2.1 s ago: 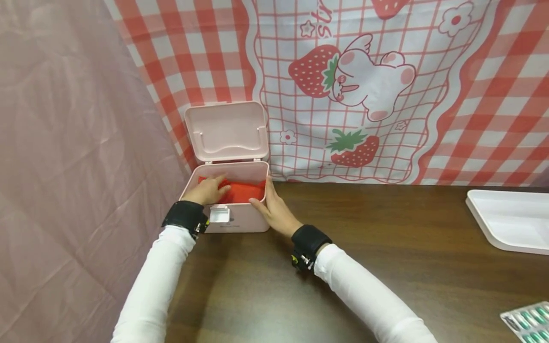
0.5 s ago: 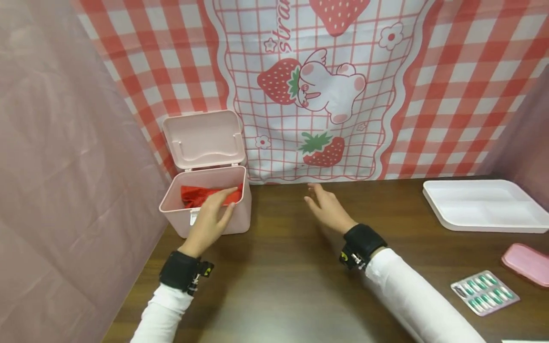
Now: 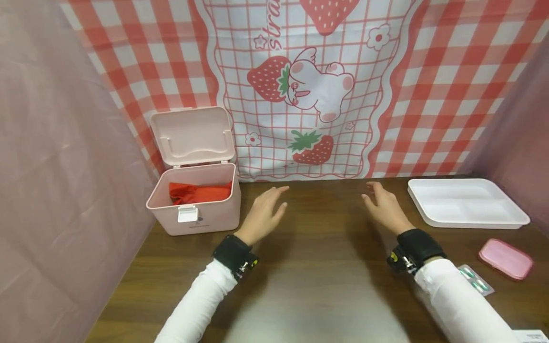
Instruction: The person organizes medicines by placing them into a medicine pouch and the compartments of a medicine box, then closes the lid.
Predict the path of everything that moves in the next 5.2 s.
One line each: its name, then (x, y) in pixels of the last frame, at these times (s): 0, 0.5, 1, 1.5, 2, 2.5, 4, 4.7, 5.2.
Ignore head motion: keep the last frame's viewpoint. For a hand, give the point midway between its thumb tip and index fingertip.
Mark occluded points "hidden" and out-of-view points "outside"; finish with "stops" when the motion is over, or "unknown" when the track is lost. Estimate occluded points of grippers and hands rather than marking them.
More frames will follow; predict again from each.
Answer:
white compartment tray: (466, 203) (466, 203) (466, 203) (456, 204) (447, 205) (428, 207) (343, 259) (335, 270) (335, 269)
left hand: (293, 195) (347, 194) (384, 198) (412, 204) (412, 205) (390, 207) (303, 261) (294, 265) unknown
right hand: (370, 189) (436, 194) (491, 207) unknown

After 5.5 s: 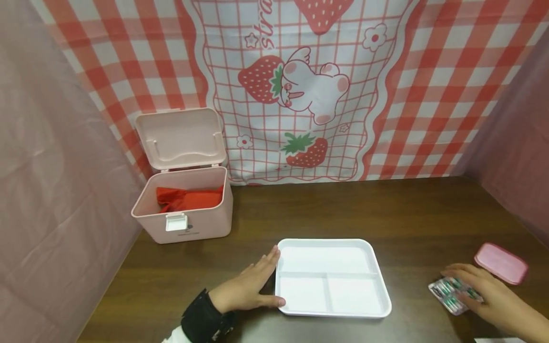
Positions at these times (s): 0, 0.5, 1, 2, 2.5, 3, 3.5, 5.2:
blister pack of green capsules: (456, 293) (455, 292) (457, 291) (376, 276) (353, 291) (351, 295) stops
right hand: (449, 286) (457, 289) (461, 294) (381, 278) (359, 291) (355, 293) (369, 289) unknown

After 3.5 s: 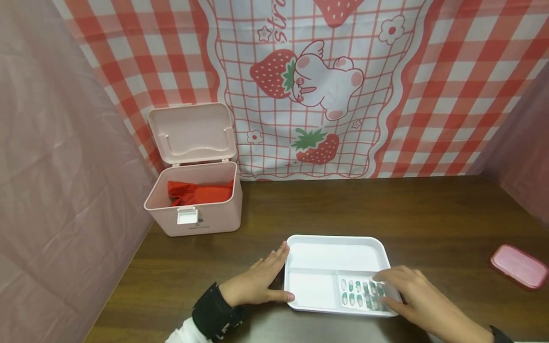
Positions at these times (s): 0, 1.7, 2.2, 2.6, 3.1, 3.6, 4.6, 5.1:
red and white sachet pair: (511, 342) (511, 342) (481, 327) (460, 316) (437, 304) (376, 277) (313, 284) (314, 289)

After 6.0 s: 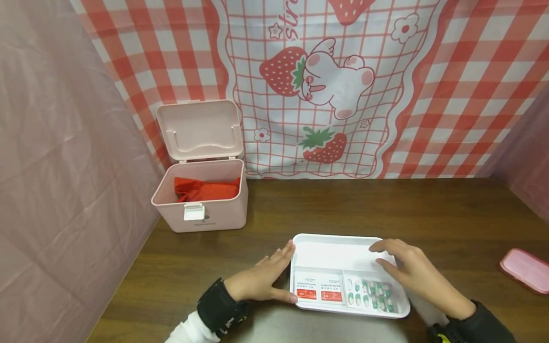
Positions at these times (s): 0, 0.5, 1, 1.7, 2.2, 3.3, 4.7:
pink pill case: (528, 271) (528, 271) (526, 269) (524, 267) (493, 255) (355, 244) (322, 252)
right hand: (378, 256) (443, 250) unknown

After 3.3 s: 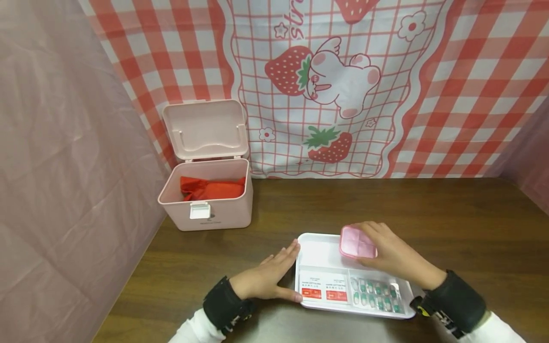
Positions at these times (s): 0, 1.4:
pink pill case: (360, 244) (327, 251)
right hand: (357, 244) (333, 255)

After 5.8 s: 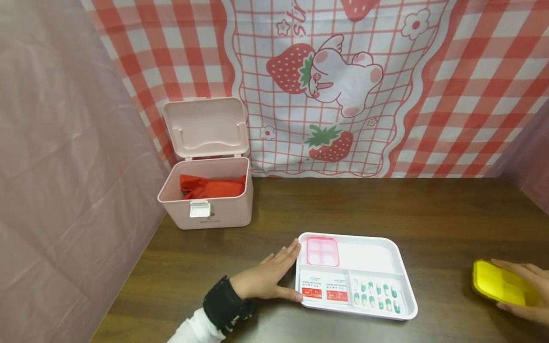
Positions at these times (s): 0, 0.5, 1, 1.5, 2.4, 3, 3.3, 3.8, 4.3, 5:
white compartment tray: (354, 273) (354, 273) (354, 273) (354, 273) (354, 273) (354, 273) (354, 273) (354, 273) (353, 273) (320, 252)
yellow pill case: (503, 284) (426, 250) (376, 248) (366, 253) stops
right hand: (486, 277) (420, 250) (373, 249) (362, 256) (363, 259) (388, 263) (402, 266) (404, 271) (403, 270) (370, 246)

